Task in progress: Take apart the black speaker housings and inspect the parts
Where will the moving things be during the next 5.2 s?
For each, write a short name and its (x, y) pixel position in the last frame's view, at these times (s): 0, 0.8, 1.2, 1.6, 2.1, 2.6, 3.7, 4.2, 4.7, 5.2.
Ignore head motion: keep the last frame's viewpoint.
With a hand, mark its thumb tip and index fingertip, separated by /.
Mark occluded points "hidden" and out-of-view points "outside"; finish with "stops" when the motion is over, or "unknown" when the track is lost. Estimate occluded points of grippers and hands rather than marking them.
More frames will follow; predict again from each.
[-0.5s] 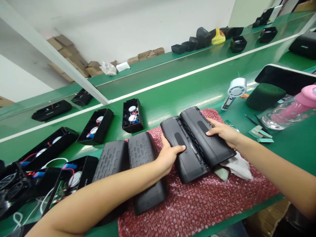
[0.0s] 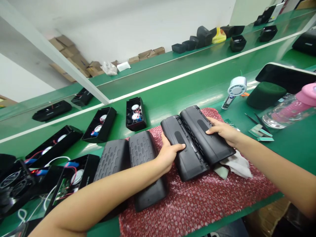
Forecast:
black speaker housing: (184, 147) (184, 147) (184, 147) (184, 148) (184, 147) (184, 148) (184, 147) (193, 144) (202, 140) (203, 138)
black speaker housing: (207, 136) (207, 136) (207, 135) (207, 136) (207, 135) (207, 135) (207, 136) (209, 133) (222, 126) (227, 123)
right hand: (206, 132)/(201, 118) (206, 133)/(200, 118) (206, 132)/(200, 118) (206, 133)/(198, 119) (206, 133)/(199, 119) (207, 133)/(199, 119) (206, 133)/(199, 119) (207, 136)/(202, 117) (230, 124)/(225, 118) (173, 165)/(171, 151)

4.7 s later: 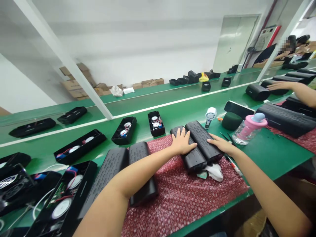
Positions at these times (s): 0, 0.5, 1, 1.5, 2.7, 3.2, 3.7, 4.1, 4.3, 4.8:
black speaker housing: (108, 176) (108, 176) (115, 178) (137, 186) (131, 196) (131, 197) (132, 195) stops
black speaker housing: (142, 172) (142, 172) (145, 170) (157, 171) (151, 175) stops
left hand: (198, 144)/(191, 132) (145, 153)/(139, 137) (124, 179)/(112, 156) (129, 186)/(118, 170) (124, 195)/(115, 179) (123, 195)/(115, 179) (124, 195)/(115, 179) stops
right hand: (207, 139)/(205, 135) (164, 165)/(164, 156) (146, 171)/(148, 172) (153, 176)/(164, 171) (150, 175)/(155, 156) (149, 175)/(154, 156) stops

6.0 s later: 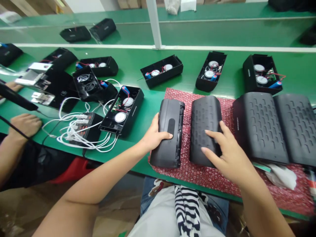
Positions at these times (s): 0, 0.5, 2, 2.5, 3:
black speaker housing: (168, 133) (168, 133) (167, 133) (174, 133) (190, 135)
black speaker housing: (205, 130) (221, 132) stops
left hand: (172, 134)/(160, 112) (172, 134)/(160, 113) (170, 133)/(158, 114) (175, 130)/(166, 111) (196, 137)/(189, 116)
right hand: (202, 147)/(205, 132) (211, 153)/(218, 143) (171, 162)/(167, 153) (179, 165)/(180, 151) (247, 184)/(246, 176)

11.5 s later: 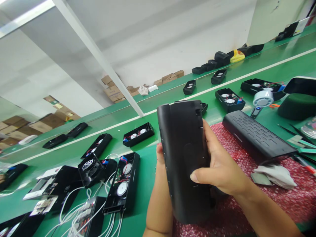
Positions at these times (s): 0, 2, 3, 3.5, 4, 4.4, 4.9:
black speaker housing: (186, 160) (190, 164) hidden (135, 117) (156, 124) (159, 124) (159, 124)
black speaker housing: (258, 136) (258, 136) (258, 136) (258, 136) (258, 136) (258, 136) (244, 136)
right hand: (189, 175)/(195, 117) (197, 148)/(193, 118) (230, 124)/(208, 131) (189, 100)/(186, 106) (175, 115)/(177, 115) (225, 114)/(226, 107) (240, 130)/(246, 130)

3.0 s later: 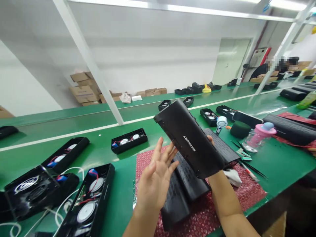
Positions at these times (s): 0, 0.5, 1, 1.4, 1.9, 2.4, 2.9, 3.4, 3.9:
black speaker housing: (190, 139) (149, 122) (148, 132) (155, 131) stops
black speaker housing: (223, 147) (223, 147) (223, 147) (223, 147) (212, 148) (194, 131) (155, 137) (148, 142) (128, 142)
left hand: (154, 155)/(162, 137) (93, 154)/(106, 144) (66, 173)/(77, 163) (105, 154)/(112, 148) (99, 157)/(103, 152) (169, 144)/(163, 133) (146, 150)/(148, 128) (137, 152)/(153, 136) (121, 152)/(139, 140)
right hand: (204, 137)/(189, 142) (175, 116)/(172, 120) (160, 127)/(161, 128) (200, 130)/(201, 125) (210, 143)/(213, 144) (191, 134)/(197, 121) (162, 125)/(160, 115) (150, 144)/(154, 118) (130, 150)/(133, 119)

